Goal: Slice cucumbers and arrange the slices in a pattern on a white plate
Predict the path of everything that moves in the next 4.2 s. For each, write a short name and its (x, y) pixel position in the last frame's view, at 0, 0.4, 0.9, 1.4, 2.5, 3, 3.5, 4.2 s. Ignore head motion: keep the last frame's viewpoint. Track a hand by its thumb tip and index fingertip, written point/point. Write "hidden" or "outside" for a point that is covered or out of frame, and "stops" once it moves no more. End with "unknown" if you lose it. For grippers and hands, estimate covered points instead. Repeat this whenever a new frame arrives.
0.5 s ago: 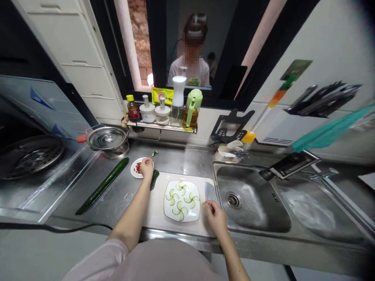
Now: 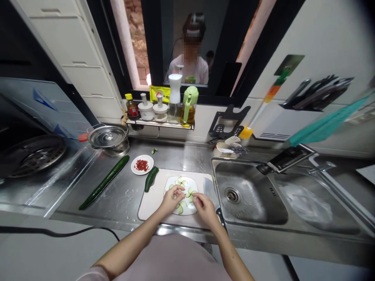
pinch of chopped red chili: (176, 195) (179, 203) (182, 203) (180, 193) (187, 192) (188, 192) (186, 191) (172, 195)
left hand: (185, 194)/(184, 191) (189, 202)/(188, 197) (190, 205)/(190, 199) (183, 196)/(184, 192) (189, 192)/(189, 192) (189, 192)/(188, 193) (188, 191)/(188, 192) (178, 194)/(178, 194)
right hand: (194, 198)/(191, 196) (190, 206)/(189, 205) (191, 207)/(191, 209) (194, 196)/(193, 197) (193, 194)/(192, 194) (192, 193)/(192, 193) (195, 191)/(194, 191) (196, 195)/(192, 194)

